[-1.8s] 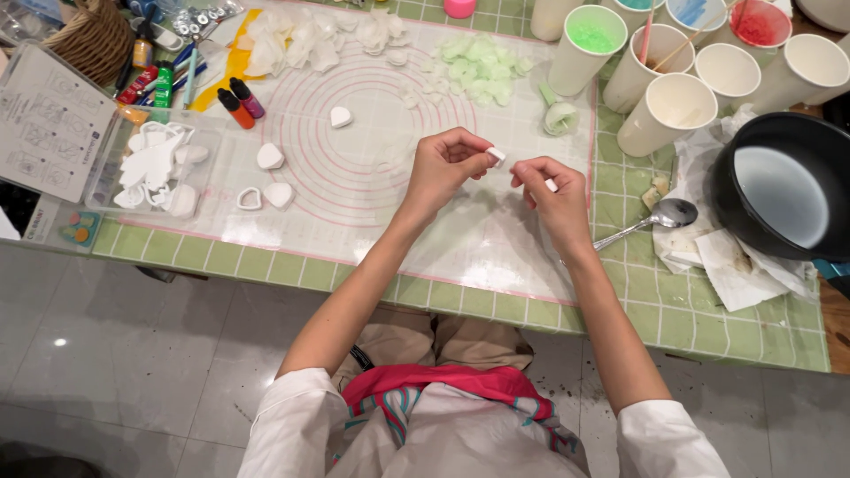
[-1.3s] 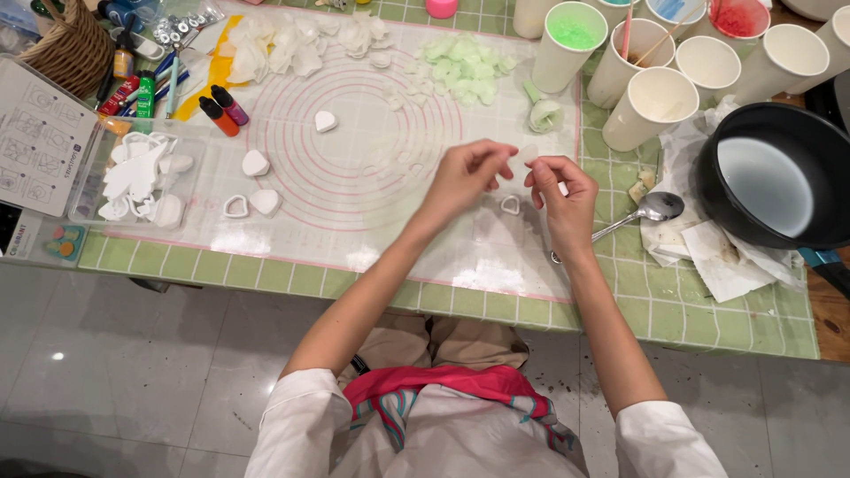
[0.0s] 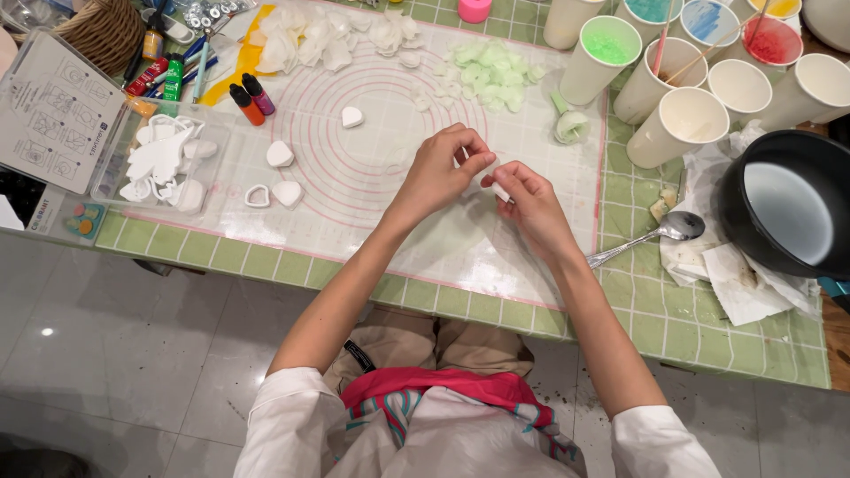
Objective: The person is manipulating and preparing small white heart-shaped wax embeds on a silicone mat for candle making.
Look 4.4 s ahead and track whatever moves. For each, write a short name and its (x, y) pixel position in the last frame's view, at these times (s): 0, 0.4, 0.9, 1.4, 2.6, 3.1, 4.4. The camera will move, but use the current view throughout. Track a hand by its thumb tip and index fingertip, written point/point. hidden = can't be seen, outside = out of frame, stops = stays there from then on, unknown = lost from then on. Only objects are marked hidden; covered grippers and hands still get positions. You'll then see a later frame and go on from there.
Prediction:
white petal mold half, concave: (501, 191) (503, 190) (497, 175) (499, 171) (518, 161) (525, 167) (527, 166)
white petal mold half, rounded: (352, 117) (352, 117) (352, 117) (352, 117) (516, 151) (526, 159) (530, 159)
left hand: (492, 159)/(482, 161) (494, 162)/(484, 164) (497, 167)/(488, 167) (499, 169)/(491, 168) (507, 171)/(513, 142) (516, 177)/(528, 150) (526, 165)/(531, 148)
right hand: (508, 168)/(494, 179) (499, 175)/(491, 184) (505, 181)/(489, 162) (506, 177)/(492, 157) (538, 162)/(516, 146) (537, 160)/(517, 147) (536, 170)/(527, 148)

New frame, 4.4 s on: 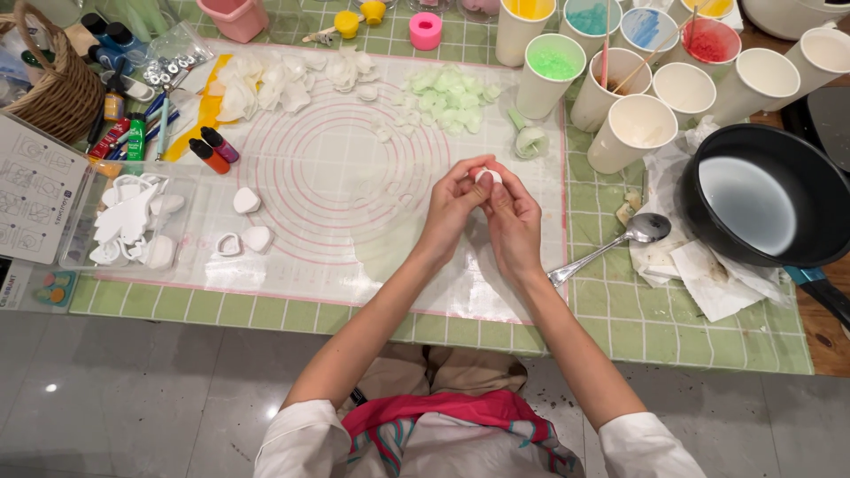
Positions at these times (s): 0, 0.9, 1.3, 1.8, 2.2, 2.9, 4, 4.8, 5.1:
white petal mold half, concave: (490, 179) (500, 175) (501, 179) (516, 193) (504, 203) (511, 202) (521, 187) (517, 189) (524, 203)
white petal mold half, rounded: (486, 175) (460, 161) (457, 182) (436, 165) (438, 173) (438, 173) hidden (335, 160) (389, 190)
thin translucent wax petal: hidden (500, 172) (499, 174) (474, 160) (476, 172) (479, 172) hidden (380, 121) (380, 121)
left hand: (489, 179)/(492, 161) (459, 152)/(469, 140) (491, 180)/(490, 166) (466, 163)/(456, 163) (469, 177)/(461, 178) (470, 175)/(462, 177) (421, 124)/(415, 124) (351, 164)/(335, 149) (405, 198)/(394, 182)
right hand: (498, 183)/(488, 162) (518, 174)/(498, 162) (512, 177)/(508, 178) (508, 174)/(502, 178) (480, 187)/(481, 176) (485, 184)/(486, 173) (525, 161)/(513, 162) (518, 159)/(511, 166) (500, 193)/(500, 181)

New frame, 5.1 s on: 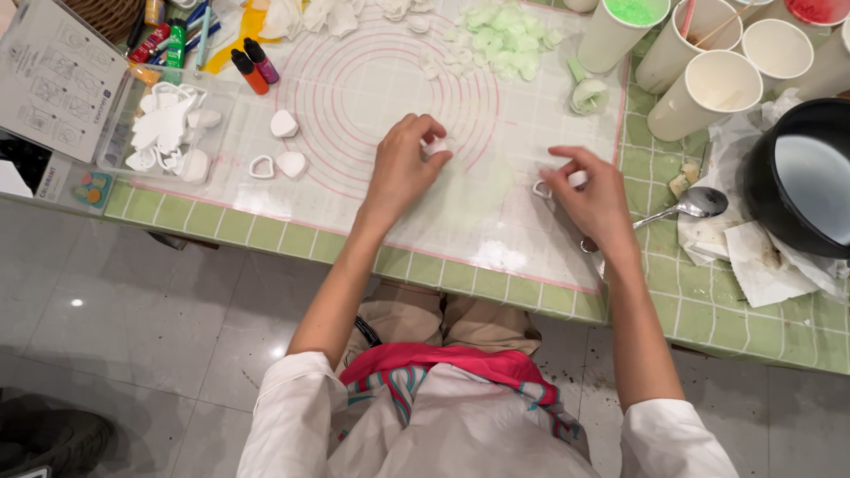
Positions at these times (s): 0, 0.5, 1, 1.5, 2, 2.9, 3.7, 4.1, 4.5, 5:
small white petal-shaped cutter: (542, 189) (511, 173) (499, 171) stops
white petal mold half, concave: (576, 178) (540, 178) (530, 177) (540, 185) stops
white petal mold half, rounded: (433, 146) (403, 138) (374, 129) stops
left hand: (448, 157)/(439, 138) (397, 130)/(378, 110) (483, 165)/(486, 157) (501, 175)/(501, 165) (500, 175)/(503, 170) (500, 180)/(498, 165) (505, 187)/(499, 173) (503, 192)/(511, 155) (497, 194)/(502, 178) (499, 187)/(497, 180)
right hand: (552, 164)/(553, 151) (508, 187)/(516, 162) (494, 190)/(503, 160) (511, 182)/(509, 165) (506, 185)/(509, 176) (502, 211)/(519, 152) (504, 216)/(520, 159) stops

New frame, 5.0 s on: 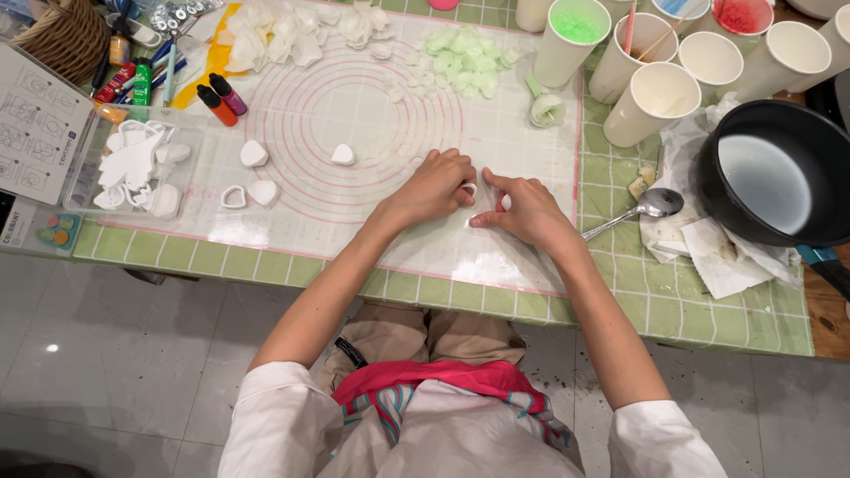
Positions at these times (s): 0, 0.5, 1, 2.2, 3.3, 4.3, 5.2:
small white petal-shaped cutter: (469, 190) (470, 190) (469, 147) (489, 170) (494, 177) (510, 207) (510, 207)
white petal mold half, concave: (506, 202) (507, 202) (510, 201) (534, 185) (544, 189) (564, 188) (556, 190)
thin pale green wax petal: hidden hidden (469, 148) (492, 170) (503, 189) (521, 166) (520, 164)
left hand: (468, 202)/(465, 195) (470, 202)/(465, 193) (467, 154)/(473, 151) (487, 169)/(488, 165) (492, 178)/(494, 169) (504, 160)/(516, 165) (506, 169)/(506, 163)
right hand: (473, 230)/(487, 174) (473, 231)/(489, 175) (475, 230)/(488, 176) (500, 175)/(497, 156) (509, 180)/(500, 179) (535, 163)/(527, 162) (524, 166)/(520, 170)

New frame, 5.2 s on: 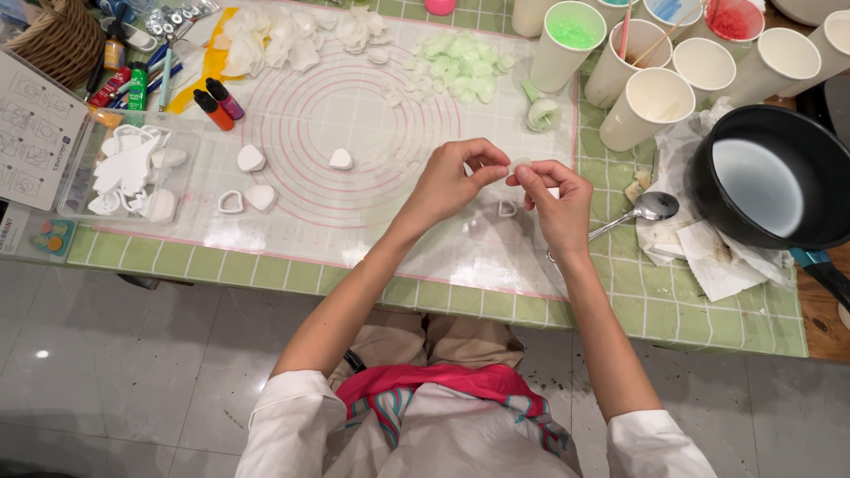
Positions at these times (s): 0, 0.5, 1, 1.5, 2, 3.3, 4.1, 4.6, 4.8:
white petal mold half, concave: (552, 193) (553, 195) (573, 197) (568, 196) (512, 184) (495, 186) (484, 166) (481, 156) (488, 157)
white petal mold half, rounded: (340, 159) (340, 159) (340, 159) (340, 159) (340, 159) (340, 159) (343, 160) (442, 147) (477, 156)
thin pale green wax petal: (517, 167) (514, 172) (538, 176) (539, 171) (512, 180) (494, 183) (484, 164) (481, 154) hidden
left hand: (503, 172)/(503, 166) (498, 169)/(494, 170) (533, 143)/(516, 153) (533, 171)/(538, 141) (499, 186)/(512, 148) (495, 180)/(505, 142) (344, 159)/(347, 121) (447, 156)/(437, 120) (483, 159)/(476, 122)
right hand: (521, 169)/(517, 173) (518, 175)/(516, 179) (539, 179)/(533, 182) (540, 176)/(534, 190) (530, 171)/(506, 173) (514, 174)/(491, 164) (504, 159)/(479, 154) (502, 157)/(482, 144) (507, 156)/(488, 140)

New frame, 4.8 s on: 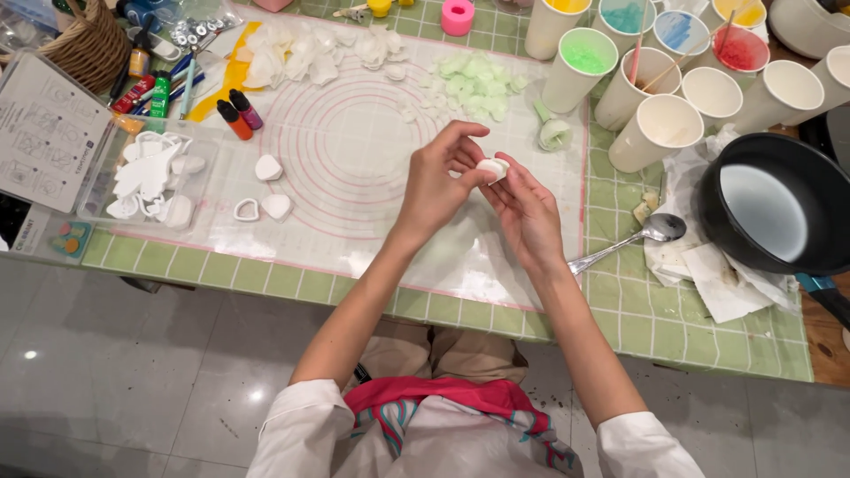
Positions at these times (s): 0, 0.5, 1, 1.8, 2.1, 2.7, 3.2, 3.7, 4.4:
white petal mold half, concave: (498, 170) (500, 170) (504, 171) (514, 173) (507, 173) (521, 158) (512, 153) (512, 160) (529, 157)
white petal mold half, rounded: (489, 169) (499, 163) (502, 165) (515, 167) (508, 168) (525, 146) (511, 157) (512, 155) (530, 146)
left hand: (493, 172)/(488, 136) (500, 176)/(492, 136) (504, 177)/(499, 137) (525, 175)/(512, 144) (514, 166)/(491, 156) (521, 170)/(489, 119) (516, 161)/(486, 134) (510, 162)/(488, 150) (517, 161)/(485, 101)
right hand: (517, 171)/(498, 153) (522, 169)/(503, 150) (529, 166)/(504, 151) (526, 176)/(510, 163) (524, 170)/(503, 167) (533, 172)/(531, 139) (520, 165)/(504, 140) (529, 161)/(513, 147) (531, 161)/(524, 139)

